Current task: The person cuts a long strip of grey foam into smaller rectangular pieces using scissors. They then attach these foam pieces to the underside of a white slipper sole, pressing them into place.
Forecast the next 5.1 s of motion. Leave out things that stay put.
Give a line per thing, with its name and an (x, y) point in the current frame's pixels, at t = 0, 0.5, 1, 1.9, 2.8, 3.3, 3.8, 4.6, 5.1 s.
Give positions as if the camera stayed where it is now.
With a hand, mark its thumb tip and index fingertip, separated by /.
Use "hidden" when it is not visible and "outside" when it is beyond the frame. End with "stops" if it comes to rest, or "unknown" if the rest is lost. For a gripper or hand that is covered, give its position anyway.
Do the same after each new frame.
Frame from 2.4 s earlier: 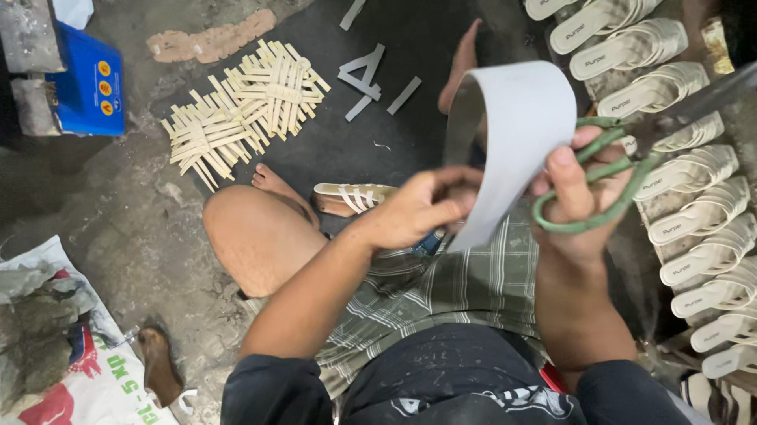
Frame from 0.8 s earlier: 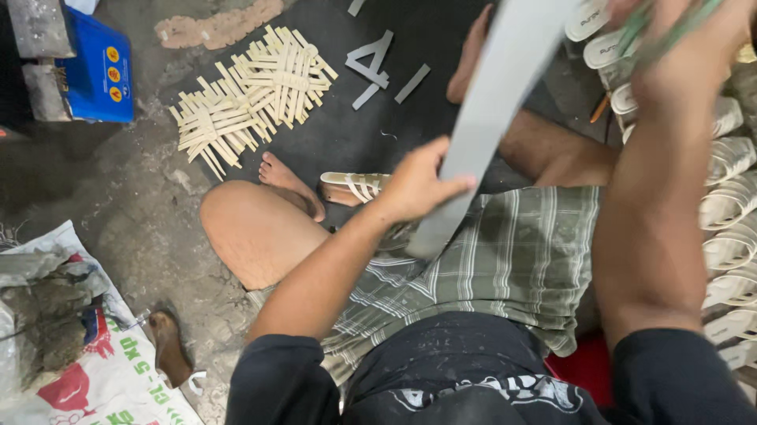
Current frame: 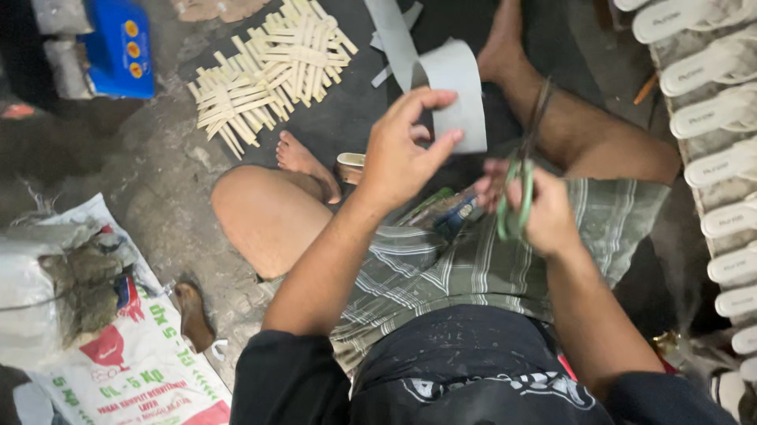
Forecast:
green-handled scissors: (523, 165) (483, 197) (480, 193) (489, 193) (491, 197) (482, 201) (486, 199) (488, 193) (478, 206)
wide grey foam strip: (447, 71) (449, 77) (444, 72) (463, 84) (472, 91) (460, 100) (472, 110) (483, 108) (459, 114)
left hand: (454, 137)/(449, 101) (465, 150)/(453, 103) (463, 148)/(452, 106) (478, 159)/(471, 129) (476, 165)/(476, 138) (462, 150)/(461, 121) (474, 165)/(472, 138) (484, 173)/(481, 147) (456, 149)/(454, 116)
right hand: (504, 182)/(489, 172) (471, 216)/(467, 211) (470, 209)/(466, 215) (478, 199)/(465, 210) (481, 203)/(473, 222) (482, 210)/(473, 231) (474, 208)/(473, 227) (478, 207)/(474, 219) (474, 213)/(471, 229)

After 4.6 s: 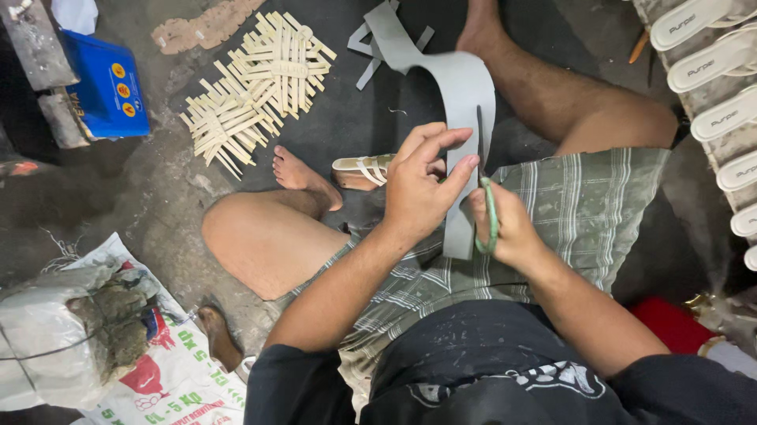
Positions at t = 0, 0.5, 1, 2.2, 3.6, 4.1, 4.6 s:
green-handled scissors: (484, 179) (475, 194) (478, 189) (467, 195) (471, 188) (470, 183) (459, 195)
wide grey foam strip: (464, 94) (439, 104) (447, 115) (429, 134) (436, 161) (441, 168) (429, 186)
left hand: (472, 162)/(466, 135) (440, 140)/(434, 107) (452, 156)/(441, 127) (431, 135)/(417, 108) (442, 154)/(426, 126) (442, 155)/(437, 125) (423, 139)/(416, 116)
right hand: (474, 196)/(473, 207) (470, 201)/(471, 218) (465, 198)/(469, 211) (464, 205)/(463, 221) (463, 198)/(465, 215) (461, 201)/(450, 206) (448, 217)/(448, 209)

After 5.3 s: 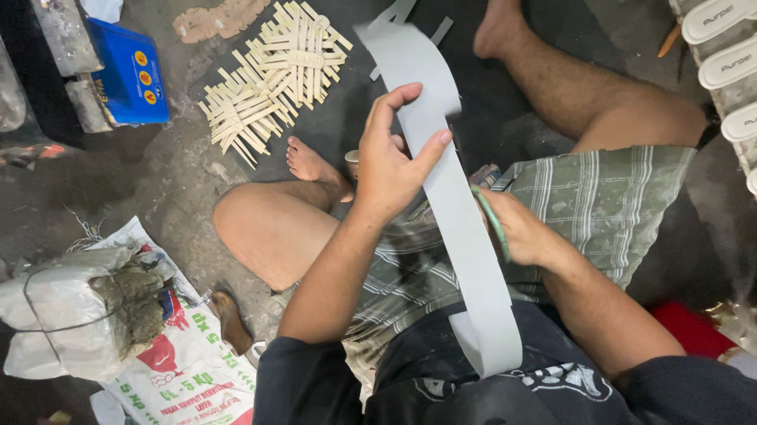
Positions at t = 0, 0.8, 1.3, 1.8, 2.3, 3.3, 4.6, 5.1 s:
green-handled scissors: (480, 198) (474, 186) (487, 172) (480, 193) (482, 172) (479, 182) (482, 195) (481, 176)
wide grey foam strip: (450, 189) (448, 188) (462, 204) (447, 197) (455, 214) (455, 217) (458, 218) (463, 219)
left hand: (443, 134)/(417, 92) (441, 128)/(436, 103) (464, 148)/(456, 121) (434, 111)/(425, 82) (460, 144)/(449, 113) (465, 152)/(441, 93) (435, 122)/(427, 92) (450, 137)/(442, 108)
right hand: (466, 217)/(455, 203) (467, 206)/(460, 199) (473, 191)/(464, 182) (472, 197)/(463, 203) (463, 203)/(456, 184) (465, 207)/(460, 195) (461, 222)/(451, 198) (457, 216)/(454, 190)

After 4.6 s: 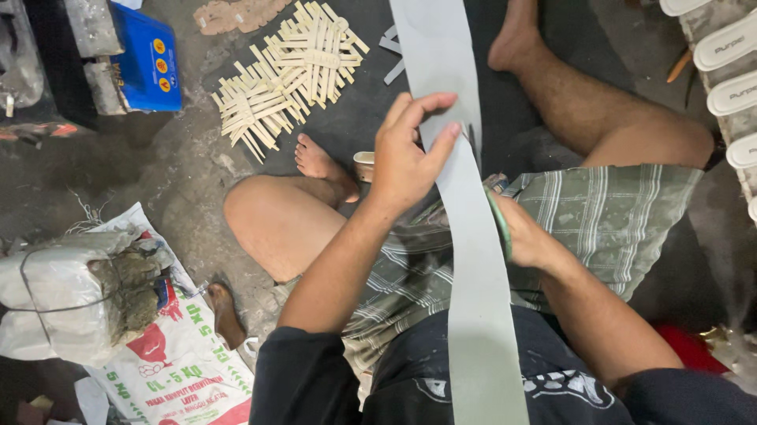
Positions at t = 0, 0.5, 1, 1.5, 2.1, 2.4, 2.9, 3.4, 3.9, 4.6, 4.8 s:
green-handled scissors: (494, 203) (494, 184) (485, 200) (505, 176) (485, 198) (495, 185) (489, 187) (499, 176) (485, 187) (501, 170) (503, 169)
wide grey foam strip: (473, 224) (478, 225) (455, 232) (476, 237) (469, 244) (476, 263) (451, 285) (463, 297) (436, 297) stops
left hand: (456, 128)/(451, 98) (469, 144)/(463, 115) (437, 118)/(429, 89) (481, 155)/(473, 122) (459, 129)/(445, 89) (484, 158)/(467, 112) (463, 134)/(460, 109) (479, 154)/(475, 129) (458, 125)/(456, 105) (476, 147)/(475, 125) (476, 147)/(476, 127)
right hand: (472, 229)/(463, 205) (468, 223)/(466, 197) (481, 209)/(464, 221) (498, 182)/(494, 206) (480, 210)/(479, 226) (486, 193)/(486, 212) (483, 199)/(474, 211) (491, 185)/(487, 203) (484, 194)/(470, 213) (496, 179)/(491, 201) (498, 177)/(489, 195)

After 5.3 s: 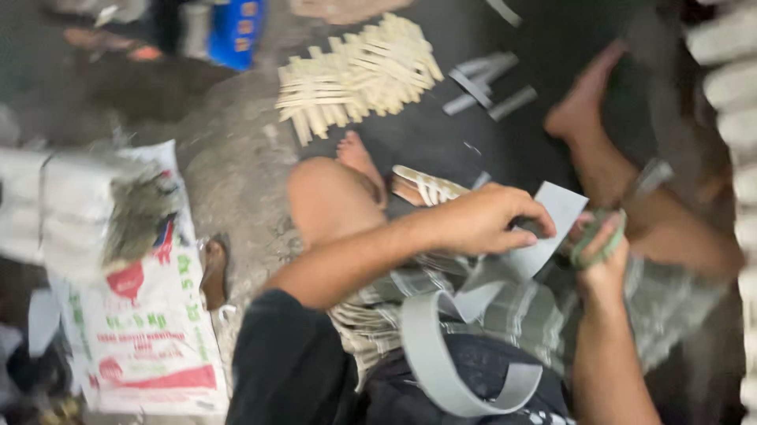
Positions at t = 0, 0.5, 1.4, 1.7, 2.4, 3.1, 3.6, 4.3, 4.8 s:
green-handled scissors: (615, 218) (603, 232) (649, 183) (583, 189) (524, 201) (556, 185) (513, 218) (492, 237) (618, 185)
long narrow grey foam strip: (567, 227) (540, 268) (597, 191) (542, 118) (523, 154) (501, 150) (496, 134) (499, 193) (534, 196)
curved grey foam piece: hidden hidden hidden hidden hidden (625, 142) (530, 145) (495, 113) (469, 97)
left hand: (526, 236)/(550, 221) (361, 132)/(365, 86) (544, 210)/(536, 224) (511, 135)/(506, 137) (515, 153)/(513, 156) (507, 149)/(503, 145) (514, 150)/(493, 118) (509, 135)/(482, 91) (525, 207)/(512, 201)
right hand: (613, 218)/(581, 225) (598, 233)/(571, 237) (591, 190)/(597, 186) (554, 194)/(554, 186) (513, 209)/(509, 215) (542, 193)/(522, 203) (500, 225)/(515, 224) (483, 237)/(497, 239) (571, 188)/(574, 188)

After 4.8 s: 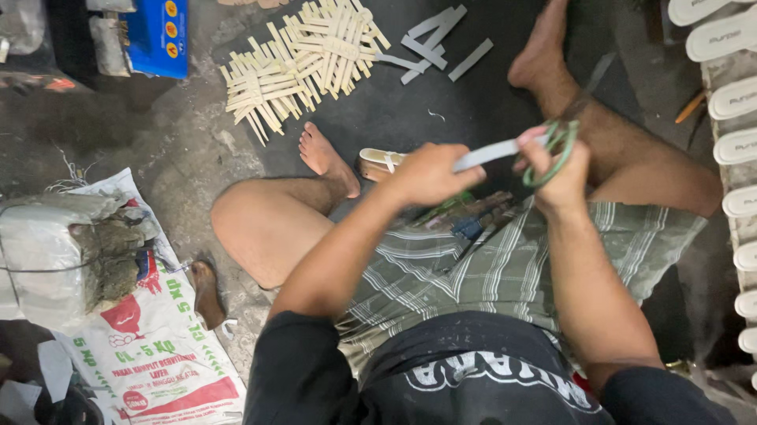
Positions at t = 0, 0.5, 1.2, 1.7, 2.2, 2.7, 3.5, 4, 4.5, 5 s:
green-handled scissors: (568, 124) (480, 165) (480, 159) (481, 161) (477, 162) (476, 161) (476, 162) (477, 162) (468, 167) (470, 164)
long narrow grey foam strip: (487, 153) (456, 97) (467, 110) (450, 111) (461, 109) (432, 112) (458, 107) (456, 116) (437, 114) (449, 105)
left hand: (476, 172)/(464, 166) (444, 108)/(443, 107) (450, 120)/(455, 118) (449, 123)/(440, 104) (445, 118)/(446, 117) (436, 113)/(440, 103) (437, 115)/(438, 111) (442, 121)/(444, 116) (437, 116)/(435, 111) (431, 122)/(432, 114)
right hand: (522, 138)/(525, 136) (474, 177)/(470, 177) (469, 172)/(472, 182) (475, 165)/(477, 178) (468, 175)/(470, 177) (466, 173)/(472, 186) (469, 174)/(468, 178) (464, 174)/(469, 178) (464, 179)/(460, 186) (465, 176)/(460, 183)

